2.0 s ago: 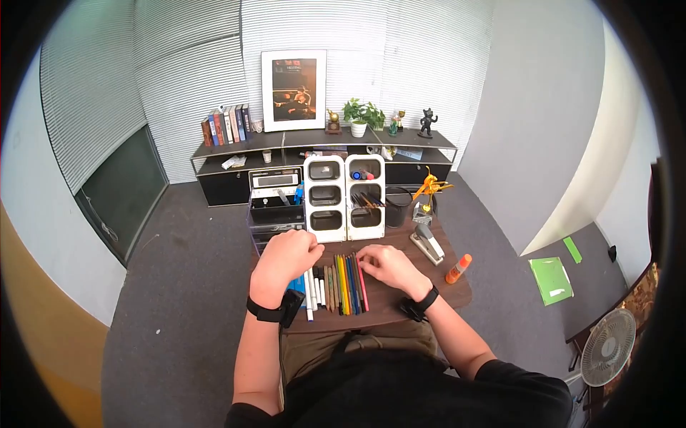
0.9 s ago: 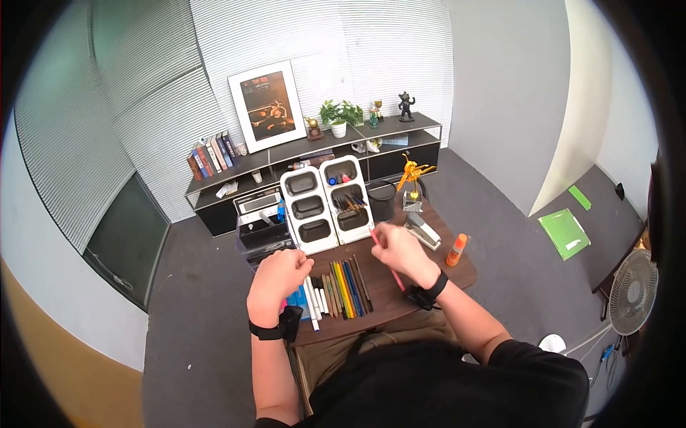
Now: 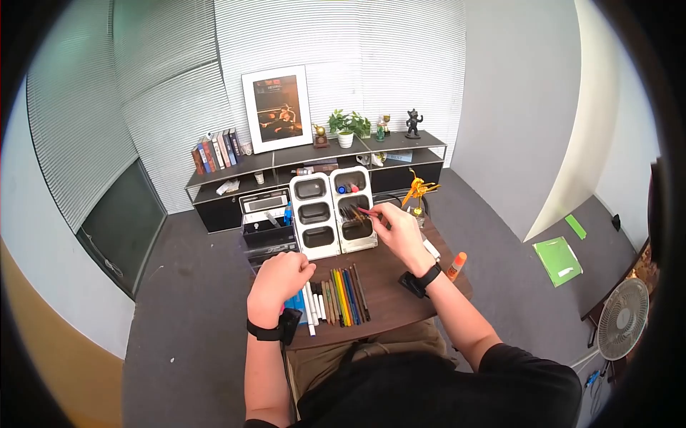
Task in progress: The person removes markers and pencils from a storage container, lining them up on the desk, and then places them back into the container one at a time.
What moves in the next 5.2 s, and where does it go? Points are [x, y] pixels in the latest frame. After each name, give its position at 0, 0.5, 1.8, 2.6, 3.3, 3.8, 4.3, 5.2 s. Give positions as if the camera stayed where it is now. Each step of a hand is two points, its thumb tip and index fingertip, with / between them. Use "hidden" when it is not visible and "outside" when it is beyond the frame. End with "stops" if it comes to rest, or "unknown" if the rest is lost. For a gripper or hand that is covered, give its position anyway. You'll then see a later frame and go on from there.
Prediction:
black pencil: [361, 291] [361, 291] [392, 274] [353, 213] hidden hidden hidden hidden
dark brown pencil: [357, 294] [357, 294] [357, 294] [357, 294] [357, 294] [358, 294] [359, 268] [360, 212]
right hand: [374, 220]/[374, 211] [375, 226]/[374, 219] [383, 248]/[384, 238] [362, 223]/[360, 214] [359, 266]/[358, 261] [361, 280]/[363, 270] [373, 277]/[372, 261] [377, 216]/[375, 209]

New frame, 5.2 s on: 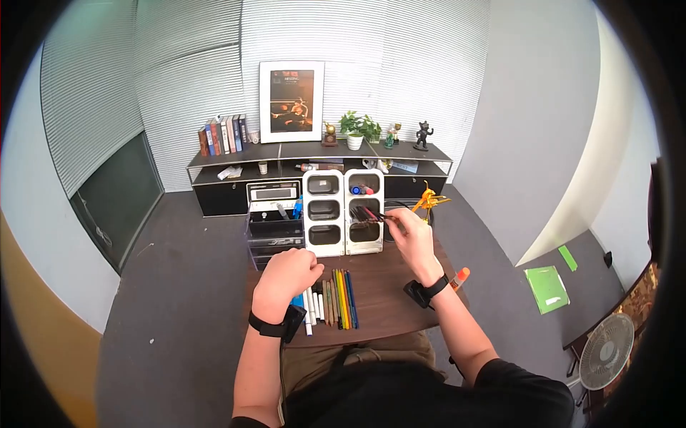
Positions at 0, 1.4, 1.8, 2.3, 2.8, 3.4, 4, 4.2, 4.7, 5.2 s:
dark blue pencil: [352, 300] [352, 300] [347, 306] [363, 288] [366, 206] [370, 207] [370, 213] [371, 214] hidden hidden
left hand: [319, 266]/[308, 275] [347, 288]/[347, 283] [358, 284]/[346, 282] [368, 262]/[357, 266] [362, 195]/[358, 194] [363, 211]/[366, 205] [370, 223]/[365, 216] [369, 227]/[365, 216] [349, 258]/[341, 258] [350, 281]/[338, 278]
right hand: [390, 222]/[390, 214] [365, 338]/[376, 313] [376, 309]/[381, 300] [385, 298]/[394, 287] [376, 300]/[384, 283] stops

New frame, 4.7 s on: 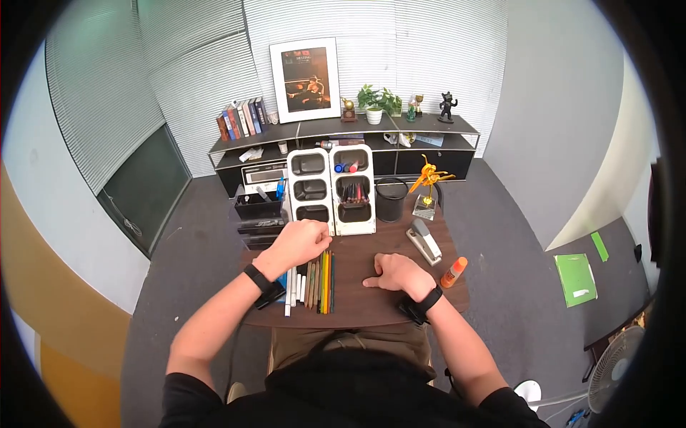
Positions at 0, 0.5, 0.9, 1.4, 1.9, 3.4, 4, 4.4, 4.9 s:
dark green pencil: [332, 284] [333, 287] [338, 279] [338, 180] [345, 198] hidden hidden hidden hidden
reddish brown pencil: [329, 284] [329, 284] [329, 284] [329, 284] [329, 284] [336, 277] [331, 180] [341, 192] [348, 194]
left hand: [330, 240]/[322, 239] [337, 263]/[326, 260] [344, 253]/[332, 254] [337, 187]/[335, 181] [342, 205]/[342, 198] [341, 256]/[331, 258] [320, 183]/[318, 175] [333, 198]/[331, 192] [340, 208]/[336, 201]

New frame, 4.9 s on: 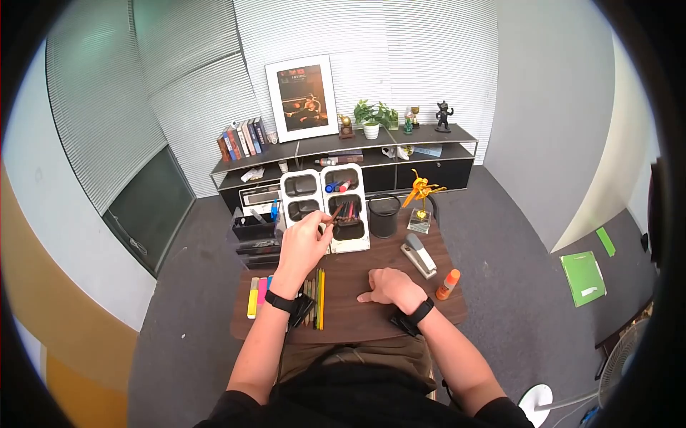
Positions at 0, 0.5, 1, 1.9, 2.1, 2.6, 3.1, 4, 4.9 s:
yellow pencil: [322, 300] [322, 300] [322, 300] [325, 300] [330, 296] [353, 209] [347, 208] [346, 210] hidden
lime green pencil: [318, 300] [318, 300] [318, 300] [318, 300] [318, 300] [318, 300] [318, 300] [318, 300] [330, 290]
left hand: [330, 227]/[326, 221] [333, 229]/[327, 221] [319, 254]/[313, 254] [330, 274]/[320, 276] [333, 272]/[323, 272] [342, 208]/[339, 201] [342, 213]/[341, 206] [317, 259]/[309, 261] [335, 263]/[325, 264]

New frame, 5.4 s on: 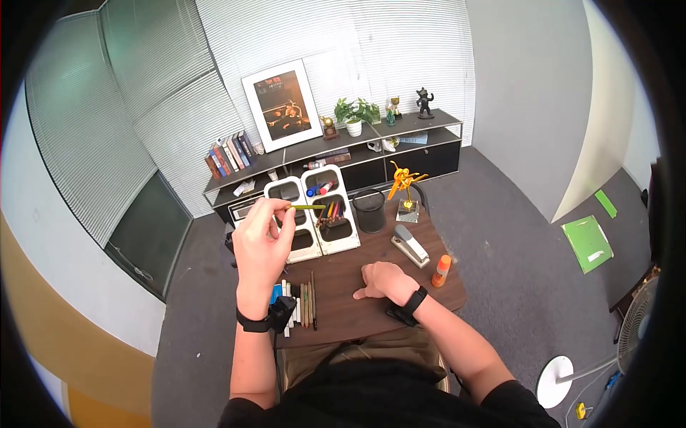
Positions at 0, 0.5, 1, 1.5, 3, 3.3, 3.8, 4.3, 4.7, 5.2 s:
lime green pencil: [303, 208] [318, 217] [324, 217] hidden hidden hidden hidden hidden hidden hidden
dark olive pencil: [314, 300] [314, 300] [314, 300] [314, 300] [322, 210] [329, 211] hidden hidden hidden hidden
tan pen: [310, 303] [310, 303] [310, 303] [310, 303] [310, 303] [310, 303] [310, 303] [310, 303] [314, 300] [326, 245]
left hand: [290, 212]/[285, 208] [314, 225]/[310, 221] [315, 232]/[313, 225] [303, 273]/[297, 275] [314, 216]/[310, 209] [325, 222]/[319, 220] [305, 244]/[299, 246] [310, 284]/[303, 284] [317, 274]/[310, 275] [326, 249]/[322, 249]

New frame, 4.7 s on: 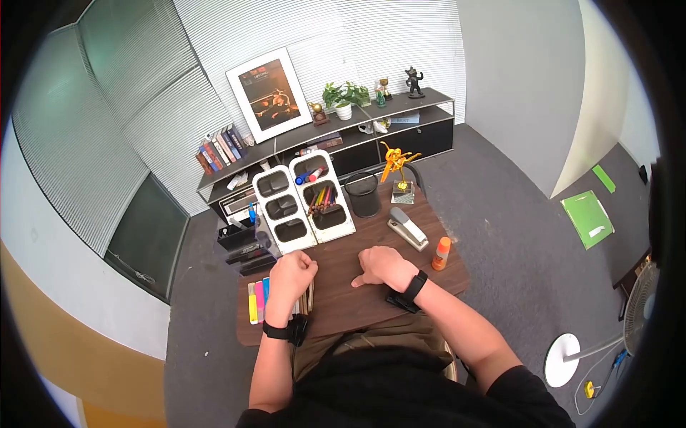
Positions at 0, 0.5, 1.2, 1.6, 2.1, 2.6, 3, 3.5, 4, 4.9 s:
tan pen: [312, 291] [319, 234] [322, 225] [324, 221] [324, 221] [324, 221] [324, 221] [324, 221] hidden hidden
gray-green pen: [304, 298] [304, 298] [304, 298] [304, 298] [304, 298] [308, 297] [324, 297] [321, 240] [330, 220] [330, 220]
left hand: [312, 264]/[305, 266] [319, 238]/[314, 238] [325, 237]/[319, 236] [319, 243]/[313, 244] [305, 271]/[296, 274] [312, 295]/[299, 297] [330, 306]/[318, 309] [321, 245]/[316, 245] [328, 231]/[326, 229] [317, 242]/[311, 241]

